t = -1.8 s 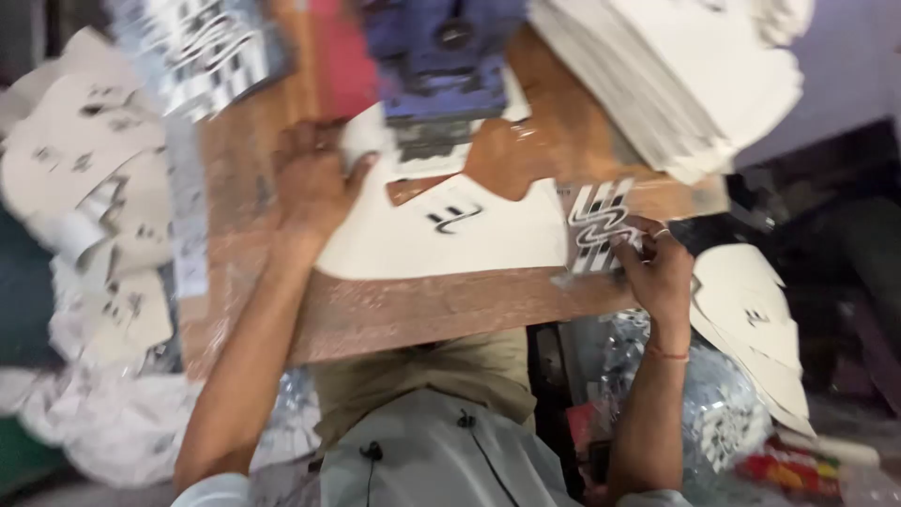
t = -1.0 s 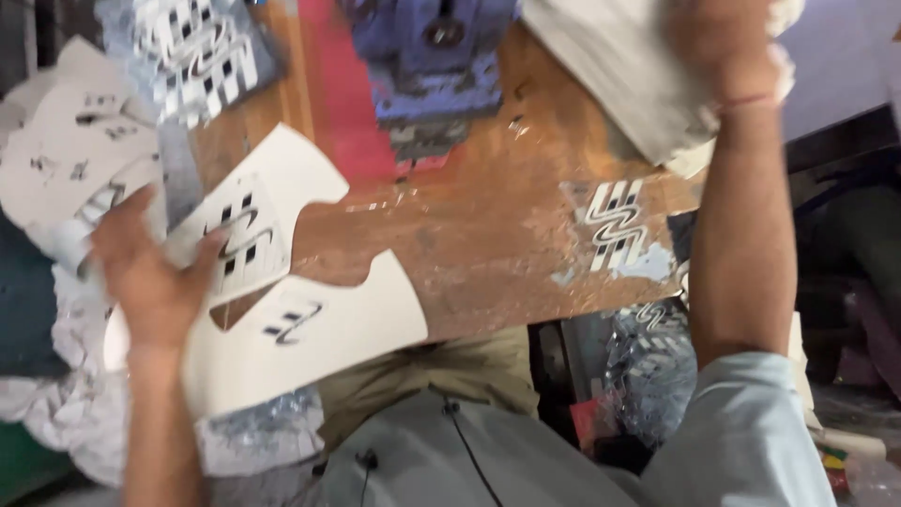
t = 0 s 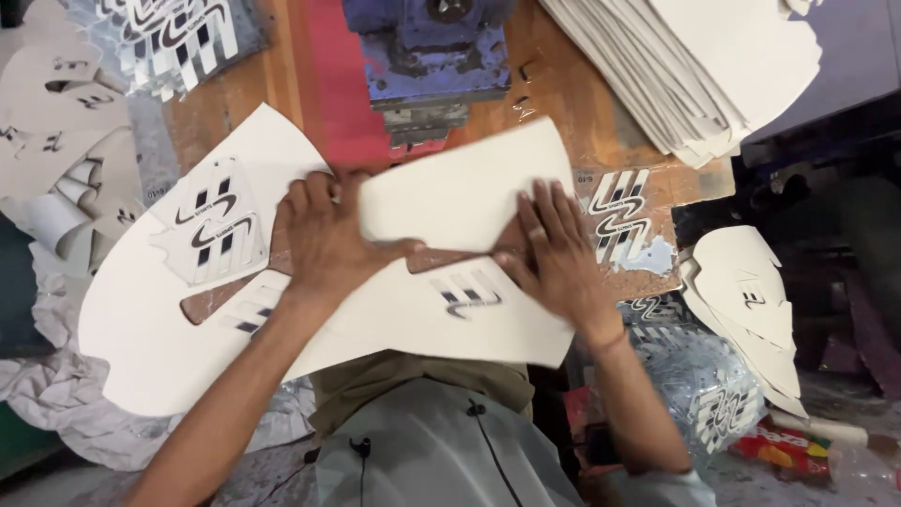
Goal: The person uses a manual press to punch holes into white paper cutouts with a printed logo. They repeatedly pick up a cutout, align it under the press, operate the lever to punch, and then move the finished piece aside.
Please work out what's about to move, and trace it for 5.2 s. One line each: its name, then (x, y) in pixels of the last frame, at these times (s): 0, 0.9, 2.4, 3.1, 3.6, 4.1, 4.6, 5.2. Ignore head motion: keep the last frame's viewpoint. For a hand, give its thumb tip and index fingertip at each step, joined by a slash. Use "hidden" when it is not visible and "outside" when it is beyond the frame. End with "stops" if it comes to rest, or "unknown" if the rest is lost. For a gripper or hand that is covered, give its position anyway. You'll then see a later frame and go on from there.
white cutout with logo: (176, 282) (176, 282) (176, 282) (176, 282) (176, 282) (176, 282) (210, 332) (249, 346)
white cutout with logo: (429, 253) (414, 211) (404, 213) (383, 210) stops
clear logo transfer film: (619, 218) (619, 218) (437, 156) stops
clear logo transfer film: (211, 223) (211, 223) (211, 223) (211, 223) (211, 223) (211, 223) (172, 274) (234, 275)
left hand: (419, 247)/(357, 170) (399, 164)/(338, 91) (405, 215)/(390, 164) (417, 203)/(378, 137) (419, 203)/(378, 136) (402, 200)/(366, 129) (176, 262)/(130, 233) (215, 255)/(209, 240)
right hand: (499, 250)/(526, 190) (482, 139)/(513, 117) (479, 168)/(482, 136) (461, 140)/(466, 130) (461, 139)/(467, 125) (465, 140)/(469, 126) (470, 252)/(467, 227) (250, 239)/(251, 222)

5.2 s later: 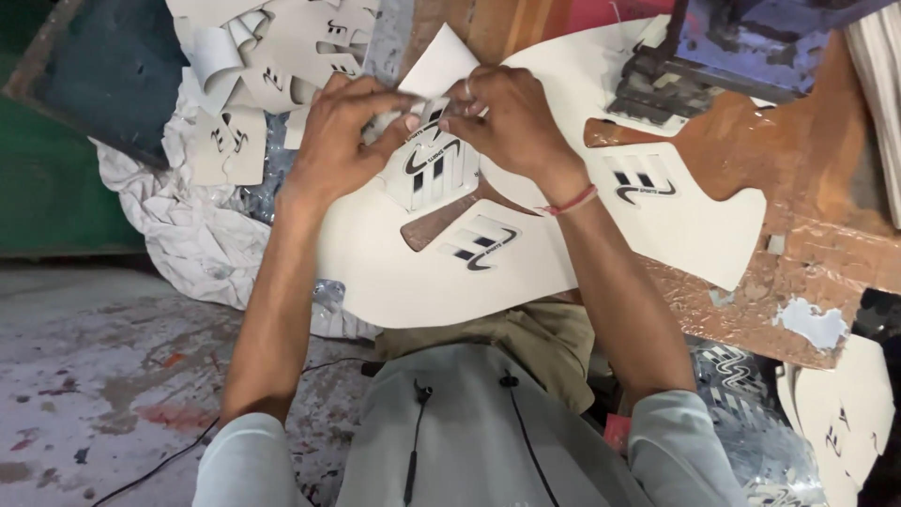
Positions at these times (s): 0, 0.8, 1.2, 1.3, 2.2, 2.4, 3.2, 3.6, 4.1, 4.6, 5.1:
white cutout with logo: (415, 225) (439, 206) (222, 36) hidden hidden hidden hidden hidden hidden hidden hidden
white cutout with logo: (591, 162) (591, 162) (591, 162) (591, 162) (428, 156) (400, 169) (372, 155) stops
white cutout with logo: hidden hidden hidden hidden outside outside (624, 225) (607, 221) (607, 144) (599, 150) (611, 154)
clear logo transfer film: (434, 152) (827, 231) (798, 231) (792, 272) (857, 278) (857, 278) (857, 278) (857, 278) (857, 278) (845, 252) (800, 186)
left hand: (410, 125)/(407, 108) (409, 218)/(361, 123) (184, 100)/(193, 96) (257, 83)/(243, 55) (400, 68)/(372, 63) (367, 89)/(327, 66) (598, 179)/(607, 74) (601, 212)/(602, 104) (605, 92)/(591, 6) (608, 132)/(624, 85) (601, 159)/(629, 106)
right hand: (445, 124)/(453, 108) (818, 267)/(840, 261) (824, 265)/(839, 237) (848, 286)/(849, 254) outside outside (605, 316)/(613, 289) (677, 267)/(736, 230) (725, 129)/(776, 98) (724, 309)/(815, 259) (783, 246)/(795, 225)

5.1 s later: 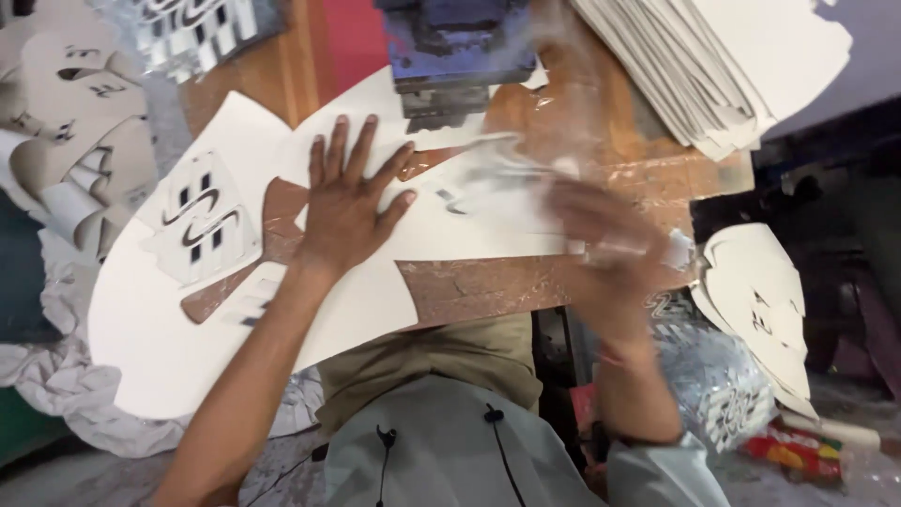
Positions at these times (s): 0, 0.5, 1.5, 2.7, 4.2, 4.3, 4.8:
white cutout with logo: (190, 289) (190, 289) (190, 289) (190, 289) (219, 328) (234, 338) (254, 326)
clear logo transfer film: (197, 221) (197, 221) (197, 221) (197, 221) (173, 268) (195, 285) (256, 259)
clear logo transfer film: (514, 183) (371, 191) (450, 130) stops
left hand: (412, 196)/(410, 144) (414, 191)/(407, 146) (418, 194)/(409, 151) (421, 180)/(401, 126) (161, 259)/(116, 228) (182, 272)/(136, 235) (244, 234)/(233, 231)
right hand: (556, 222)/(546, 206) (438, 194)/(433, 174) (498, 127)/(490, 114) (496, 122)/(492, 102) (482, 244)/(475, 223) (409, 270)/(398, 240) (300, 219)/(260, 174)

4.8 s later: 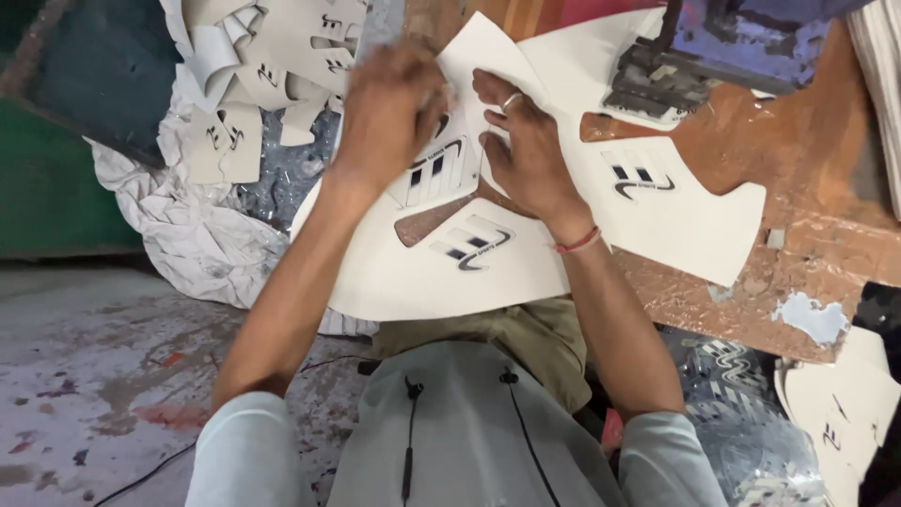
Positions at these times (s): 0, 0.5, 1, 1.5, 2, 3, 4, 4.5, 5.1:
white cutout with logo: (422, 218) (485, 172) (328, 199) outside hidden hidden hidden hidden hidden
white cutout with logo: (588, 158) (588, 158) (588, 158) (577, 164) (556, 182) (381, 138) stops
white cutout with logo: hidden hidden hidden hidden outside outside (605, 234) (604, 162) (612, 152)
clear logo transfer film: (429, 158) (504, 260) (798, 290) (745, 274) (805, 291) (839, 303) (839, 303) (839, 303) (871, 369)
left hand: (429, 130)/(422, 123) (484, 279)/(484, 263) (264, 168)/(245, 138) (522, 66)/(510, 6) (539, 44)/(530, 34) (579, 154)/(584, 74) (601, 218)/(627, 155) (627, 117)/outside (608, 162)/(622, 103)
right hand: (489, 138)/(483, 78) (514, 253)/(521, 185) (843, 317)/(847, 289) (732, 263)/(743, 259) (786, 270)/(793, 274) outside (701, 241)/(762, 205) (722, 124)/(774, 93) (896, 383)/(891, 383)

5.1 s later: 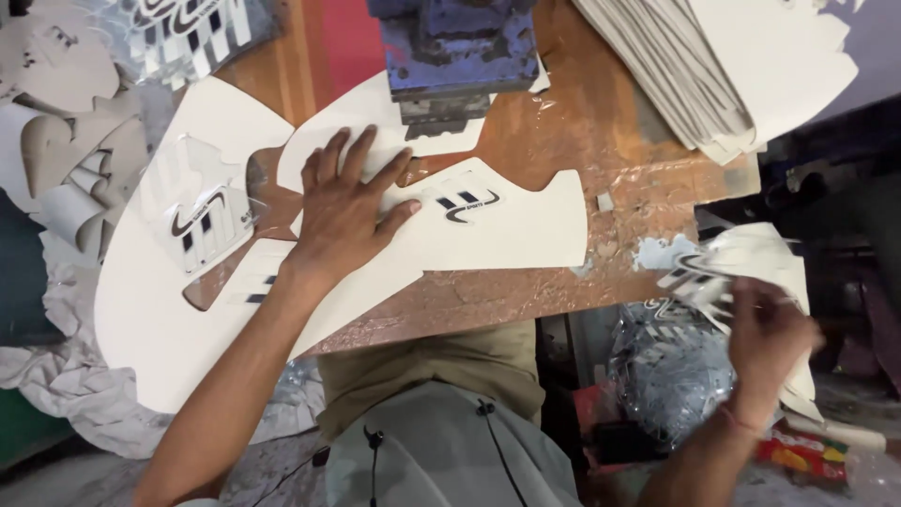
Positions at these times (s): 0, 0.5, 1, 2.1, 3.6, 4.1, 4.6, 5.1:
white cutout with logo: (190, 275) (190, 275) (190, 275) (190, 275) (236, 331) (244, 342) outside hidden
clear logo transfer film: (704, 282) (373, 203) (459, 135) (448, 142) (447, 153) stops
clear logo transfer film: (204, 214) (204, 214) (204, 214) (204, 214) (392, 323) (334, 436) hidden hidden
left hand: (416, 206)/(405, 153) (420, 210)/(409, 151) (425, 204)/(395, 141) (425, 196)/(400, 138) (238, 240)/(261, 214) (194, 344)/(133, 302) (202, 134)/(109, 69) (389, 286)/(412, 267)
right hand: (732, 282)/(732, 282) (437, 204)/(425, 180) (503, 134)/(495, 124) (493, 134)/(490, 113) (446, 339)/(432, 335) (389, 435)/(367, 417) (495, 274)/(498, 261) (489, 255)/(471, 230)

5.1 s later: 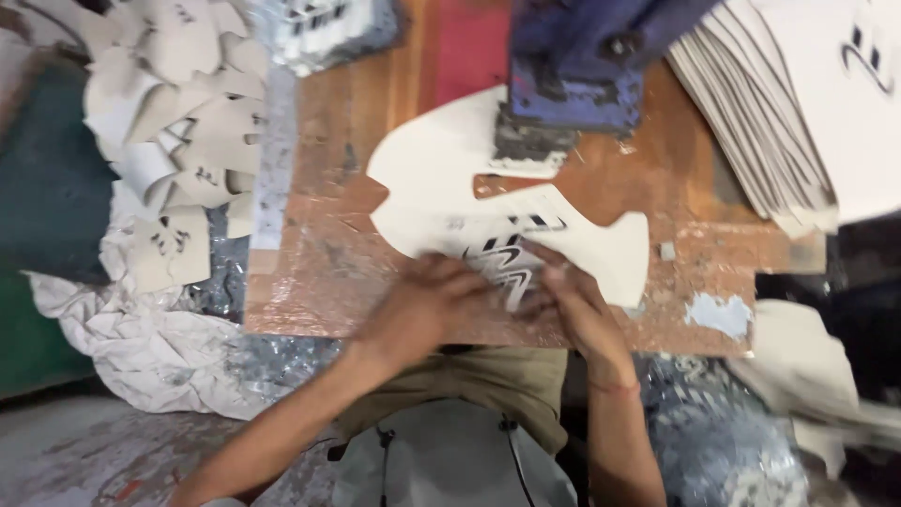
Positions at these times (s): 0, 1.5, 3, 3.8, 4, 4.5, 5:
white cutout with logo: (838, 92) (726, 165) (507, 206) (482, 211) (482, 206) stops
clear logo transfer film: (500, 265) hidden (699, 250) (525, 163) stops
left hand: (449, 288)/(474, 274) (428, 203)/(412, 128) (493, 185)/(479, 131) (497, 223)/(482, 162) (498, 216)/(481, 149) (501, 215)/(487, 153) (501, 216)/(489, 159)
right hand: (546, 278)/(532, 250) (664, 276)/(684, 242) (662, 248)/(705, 234) (567, 161)/(577, 145) (561, 159)/(574, 139) (560, 163)/(565, 149) (560, 162)/(565, 148)

